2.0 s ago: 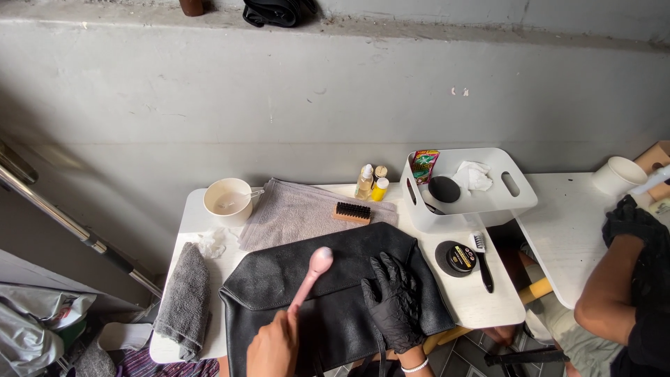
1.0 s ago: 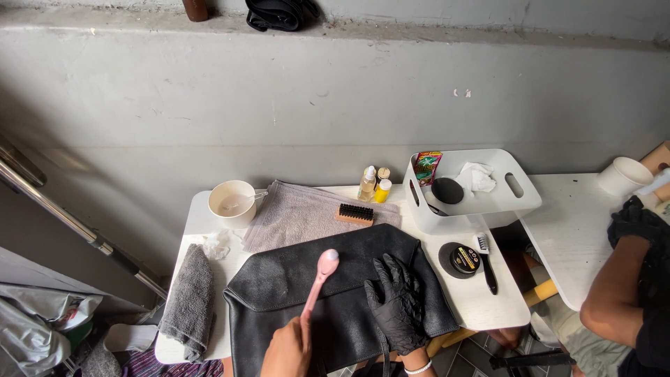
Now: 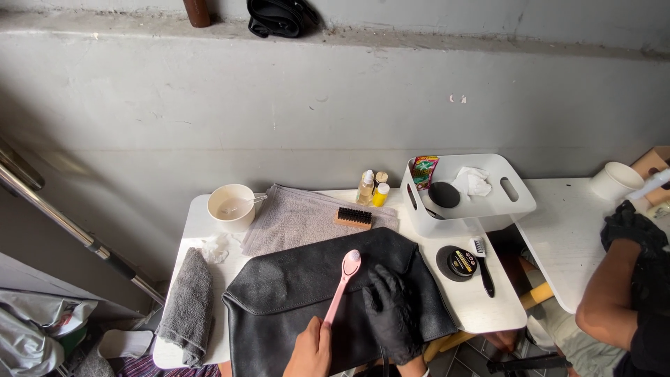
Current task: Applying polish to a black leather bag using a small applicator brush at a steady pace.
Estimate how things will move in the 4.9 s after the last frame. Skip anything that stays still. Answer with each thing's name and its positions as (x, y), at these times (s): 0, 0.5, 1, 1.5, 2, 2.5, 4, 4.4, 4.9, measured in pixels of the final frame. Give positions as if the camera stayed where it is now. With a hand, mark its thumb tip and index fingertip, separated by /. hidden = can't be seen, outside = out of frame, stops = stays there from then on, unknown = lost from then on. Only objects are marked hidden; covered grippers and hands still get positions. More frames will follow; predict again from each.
pink long-handled applicator brush: (340, 289) (329, 298) (364, 277) (355, 273) (356, 273) (337, 283) (309, 303) (294, 318) (285, 316)
left hand: (326, 320)/(322, 340) (338, 333)/(343, 354) (281, 316)/(277, 308) (266, 311)/(252, 292) (267, 312)/(254, 291) (267, 312)/(253, 292) (248, 317)/(227, 295) (243, 314)/(224, 296) (243, 314)/(223, 297)
right hand: (365, 290)/(370, 272) (328, 321)/(322, 307) (370, 303)/(370, 290) (357, 298)/(344, 297) (358, 298)/(345, 302) (349, 309)/(335, 310) (321, 326)/(313, 340) (316, 350)/(304, 356) (303, 341)/(296, 354)

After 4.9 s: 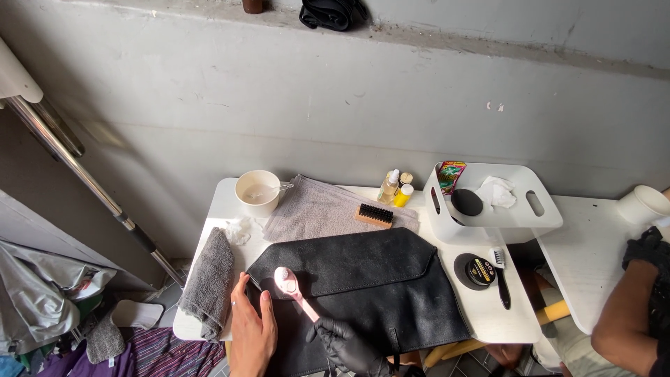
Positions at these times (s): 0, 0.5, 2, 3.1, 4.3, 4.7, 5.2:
pink long-handled applicator brush: (303, 303) (281, 309) (279, 292) (297, 284) (305, 287) (314, 289) (307, 301)
left hand: (264, 296)/(245, 277) (263, 295)/(245, 278) (254, 298)/(227, 278) (264, 298)/(239, 276) (264, 300)/(240, 276) (267, 302)/(242, 274) (264, 303)/(249, 278)
right hand: (317, 330)/(310, 341) (305, 343)/(295, 350) (288, 318)/(285, 326) (305, 309)/(297, 318) (316, 315)/(308, 323) (323, 319)/(317, 323) (324, 327)/(317, 334)

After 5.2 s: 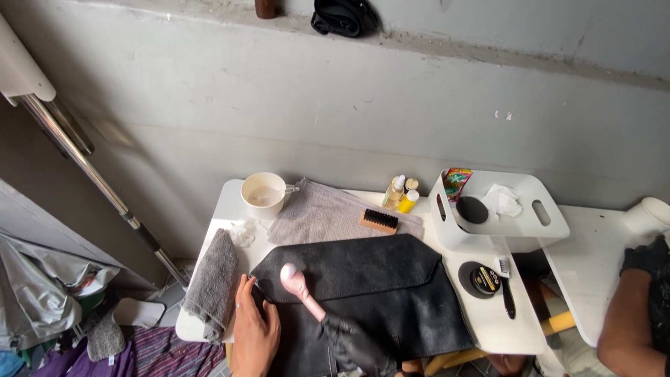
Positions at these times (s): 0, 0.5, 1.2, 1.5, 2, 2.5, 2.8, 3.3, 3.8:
pink long-handled applicator brush: (310, 303) (328, 292) (322, 302) (337, 291) (340, 292) (328, 303) (337, 295) (335, 292) (359, 273)
left hand: (267, 305)/(252, 280) (270, 303)/(255, 279) (272, 302)/(258, 279) (273, 305)/(259, 279) (287, 302)/(262, 280) stops
right hand: (327, 330)/(320, 336) (334, 319)/(329, 330) (334, 331)/(328, 337) (343, 318)/(335, 329) (345, 320)/(337, 331) (343, 335)/(335, 334) (348, 326)/(345, 332) (346, 326)/(339, 327) (374, 297)/(367, 283)

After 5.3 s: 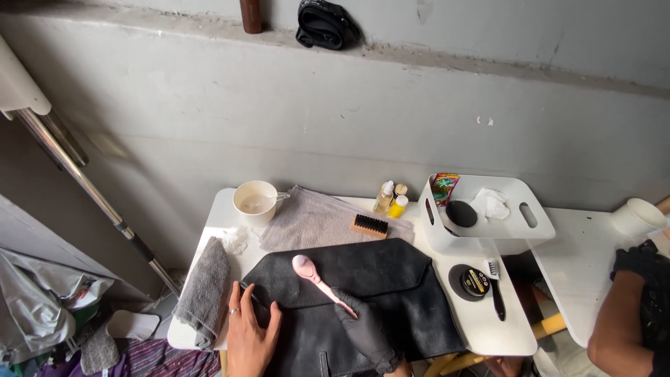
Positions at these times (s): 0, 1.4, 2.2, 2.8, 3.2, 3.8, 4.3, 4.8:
pink long-handled applicator brush: (325, 288) (298, 286) (277, 295) (280, 290) (295, 279) (308, 279) (324, 290) (331, 299)
left hand: (276, 308)/(252, 286) (276, 307)/(248, 285) (277, 308)/(234, 285) (275, 307)/(229, 281) (275, 308)/(238, 280) (276, 308)/(248, 284) stops
right hand: (336, 306)/(333, 291) (309, 300)/(303, 293) (290, 311)/(285, 296) (294, 305)/(289, 290) (306, 294)/(304, 278) (319, 295)/(319, 280) (335, 308)/(332, 293) (345, 314)/(339, 301)

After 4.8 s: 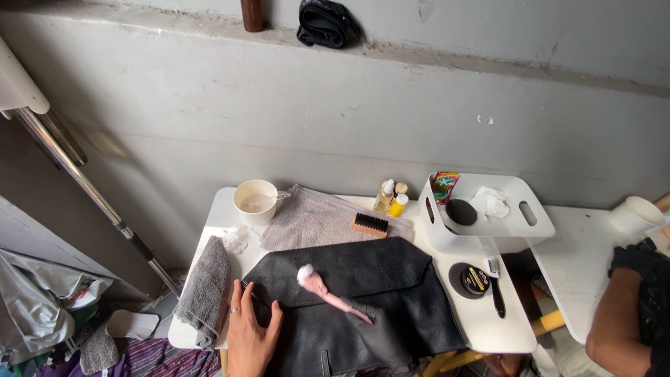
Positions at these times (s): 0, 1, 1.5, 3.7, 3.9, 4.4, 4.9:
pink long-handled applicator brush: (332, 298) (353, 292) (355, 297) hidden (360, 307) (372, 293) (414, 275)
right hand: (345, 313)/(339, 300) (363, 313)/(359, 298) (367, 316)/(364, 300) unknown

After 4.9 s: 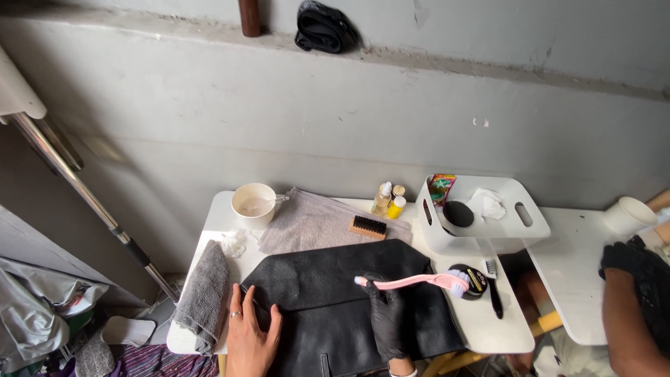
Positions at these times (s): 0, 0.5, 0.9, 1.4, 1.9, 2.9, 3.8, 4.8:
pink long-handled applicator brush: (414, 280) (412, 281) (417, 281) (419, 297) (440, 307) (431, 309) (435, 311) (448, 289)
right hand: (370, 285)/(367, 278) (371, 286)/(364, 283) (368, 288)/(365, 284) (368, 293)/(365, 288) (389, 298)/(385, 293) (387, 298)/(385, 291) (393, 298)/(390, 293) (414, 283)/(414, 280)

